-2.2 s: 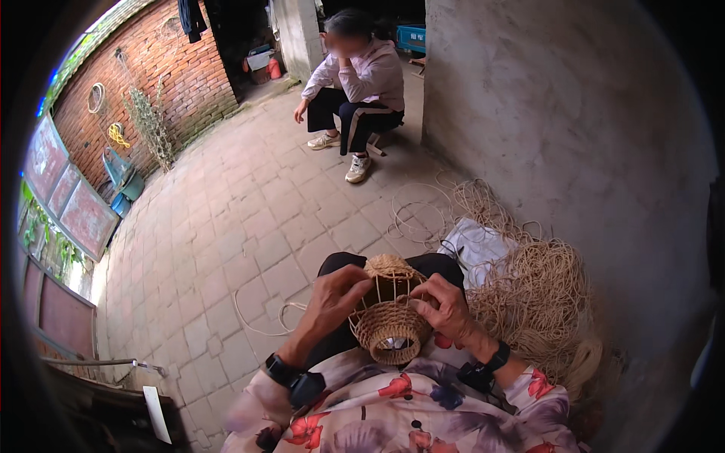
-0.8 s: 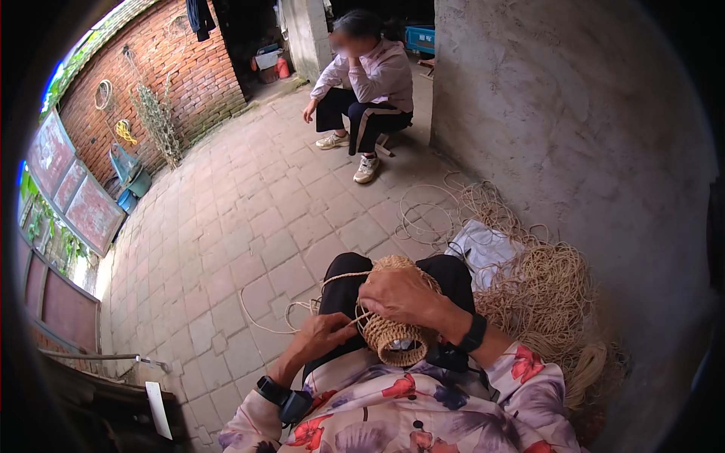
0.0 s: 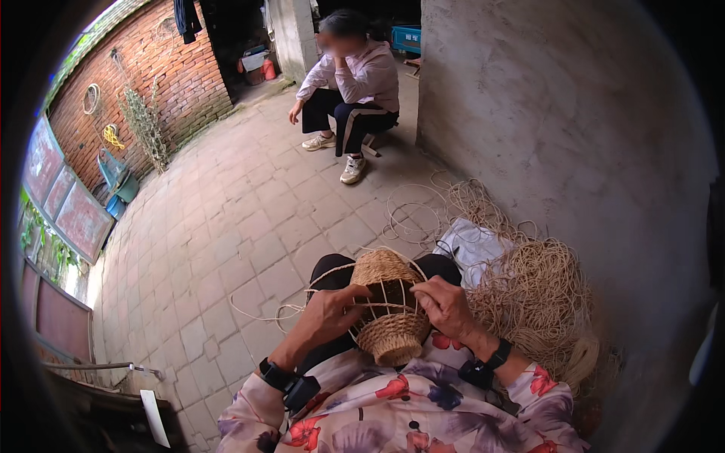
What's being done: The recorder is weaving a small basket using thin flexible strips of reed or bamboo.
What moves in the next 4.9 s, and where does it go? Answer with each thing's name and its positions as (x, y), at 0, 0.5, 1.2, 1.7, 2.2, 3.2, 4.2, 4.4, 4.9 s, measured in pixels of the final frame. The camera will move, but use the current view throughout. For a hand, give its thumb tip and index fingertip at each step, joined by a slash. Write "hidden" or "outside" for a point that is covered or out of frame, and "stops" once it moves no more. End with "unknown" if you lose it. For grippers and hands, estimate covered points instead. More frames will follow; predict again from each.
small woven basket: (389, 307) (381, 308) (384, 289) (389, 298) (390, 302) stops
thin tan weaving strip: (379, 305) (388, 279) (406, 285) (395, 281) (383, 279) (376, 284) (386, 294) (389, 295) (362, 312)
left hand: (360, 309)/(364, 304) (380, 275)/(380, 266) (390, 291)/(395, 280) (386, 301)/(388, 284) (385, 304)/(384, 292) (356, 304)/(367, 303) (371, 292)/(375, 273) (377, 296)/(383, 275) (319, 316)/(315, 304)
right hand: (418, 297)/(415, 294) (395, 331)/(393, 300) (398, 325)/(398, 317) (409, 282)/(406, 277) (381, 277)/(388, 272) (407, 292)/(413, 274) (401, 289)/(413, 297) (398, 292)/(407, 298) (423, 285)/(420, 270)

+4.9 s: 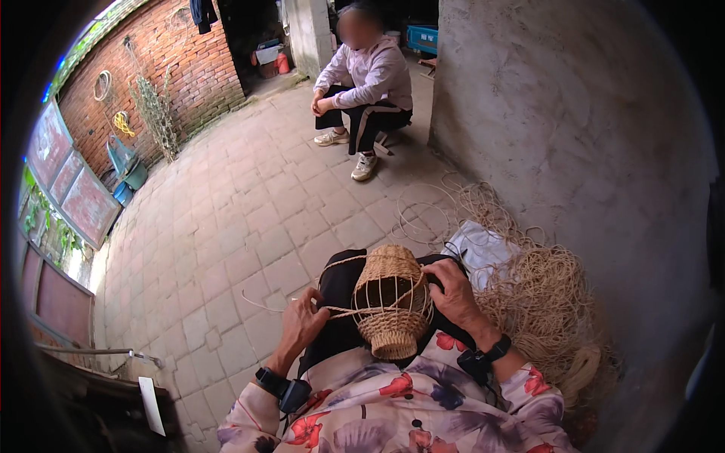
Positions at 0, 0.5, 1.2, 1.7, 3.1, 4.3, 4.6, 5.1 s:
thin tan weaving strip: (368, 310) (393, 302) (383, 291) (447, 292) (404, 283) (401, 282) (406, 282) (347, 306)
left hand: (324, 312)/(321, 300) (355, 319)/(359, 309) (355, 293)/(352, 292) (324, 306)/(326, 294) (253, 302)/(246, 293) (250, 300)/(258, 284) (364, 287)/(365, 279) (208, 316)/(206, 315)
right hand: (430, 285)/(428, 271) (435, 292)/(437, 286) (404, 304)/(406, 289) (576, 241)/(578, 240) (450, 284)/(451, 280) (455, 283)/(457, 280) stops

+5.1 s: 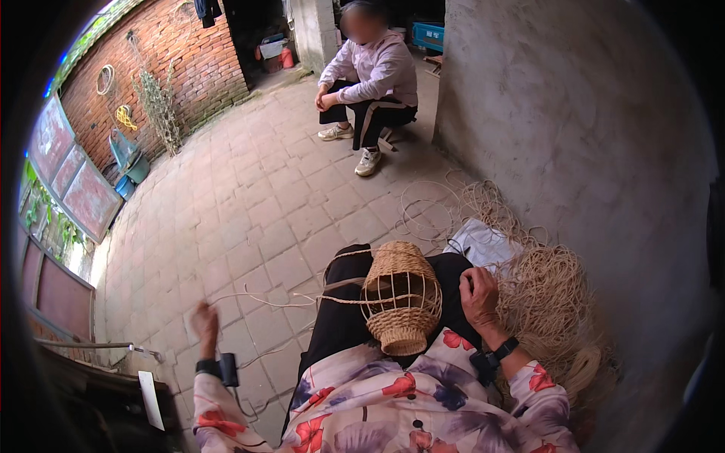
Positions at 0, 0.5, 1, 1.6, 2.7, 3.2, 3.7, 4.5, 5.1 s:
thin tan weaving strip: (351, 301) (361, 303) (377, 307) (369, 311) (398, 307) (400, 300) stops
left hand: (212, 309)/(210, 308) (321, 297)/(320, 289) (346, 306)/(345, 309) (358, 312)/(354, 310) (377, 308)/(378, 308) (374, 302)/(375, 302) stops
right hand: (463, 279)/(467, 278) (405, 278)/(405, 268) (437, 301)/(428, 298) (387, 290)/(391, 286) (423, 291)/(421, 292) (439, 273)/(441, 272) stops

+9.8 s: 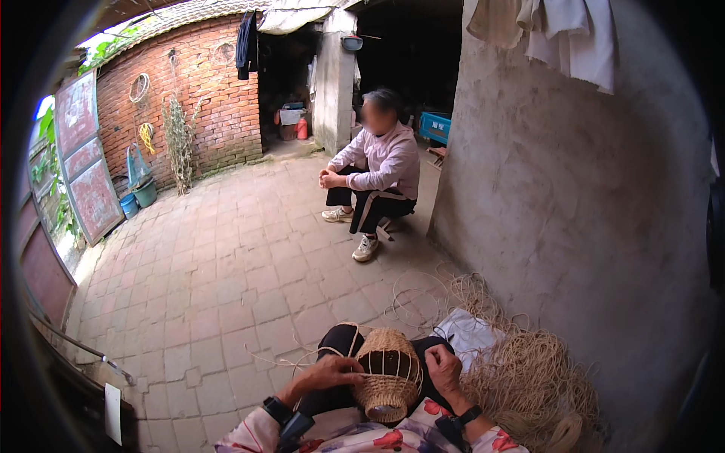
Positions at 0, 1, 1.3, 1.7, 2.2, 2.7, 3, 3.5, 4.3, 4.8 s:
thin tan weaving strip: (383, 376) (375, 311) (350, 373) (382, 356) (387, 358) (389, 365) (384, 368) (389, 368) (408, 364) (401, 361)
left hand: (362, 376)/(362, 372) (387, 345)/(396, 340) (379, 350)/(381, 348) (350, 355)/(351, 349) (372, 368)/(382, 356) (378, 365)/(392, 346) (358, 365)/(359, 360) (368, 372)/(367, 373) (386, 360)/(385, 356) (378, 364)/(379, 356)
right hand: (428, 354)/(430, 355) (422, 304)/(399, 304) (387, 325)/(357, 336) (402, 317)/(385, 311) (408, 374)/(402, 367) (405, 375)/(399, 369) (430, 355)/(429, 348) (409, 362)/(415, 356) (421, 373)/(424, 367) (423, 373)/(424, 369)

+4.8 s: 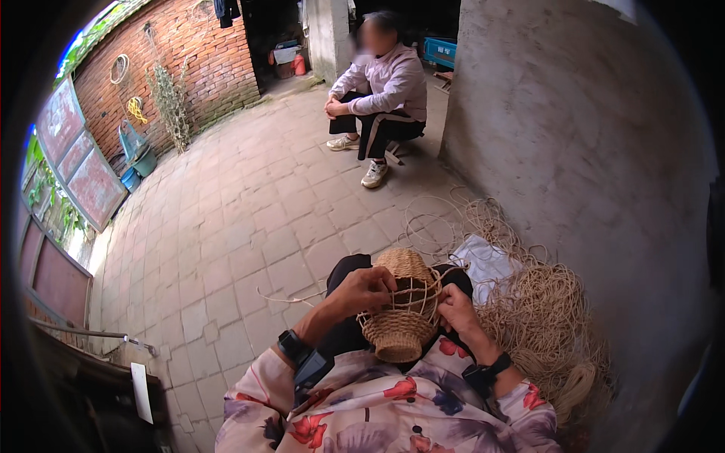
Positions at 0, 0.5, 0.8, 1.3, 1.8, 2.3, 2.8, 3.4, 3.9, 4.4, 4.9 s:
thin tan weaving strip: (413, 293) (407, 292) (409, 296) (419, 287) (411, 293) (414, 292) (399, 287) (377, 285) (428, 281) (362, 302) (399, 298)
left hand: (388, 298)/(390, 288) (369, 294)/(369, 295) (377, 299)/(376, 300) (361, 293)/(361, 286) (370, 321)/(371, 316) (377, 305)/(384, 289) (352, 289)/(352, 280) (318, 301)/(315, 280) (362, 298)/(359, 296) (260, 303)/(259, 294) (366, 303)/(369, 298)
right hand: (438, 306)/(439, 301) (439, 305)/(440, 301) (439, 307)/(440, 304) (449, 301)/(449, 297) (451, 300)/(452, 297) (441, 305)/(442, 302) (440, 303)/(440, 300) (447, 285)/(437, 268) (481, 240)/(482, 238) (466, 297)/(466, 295) (430, 303)/(429, 299)

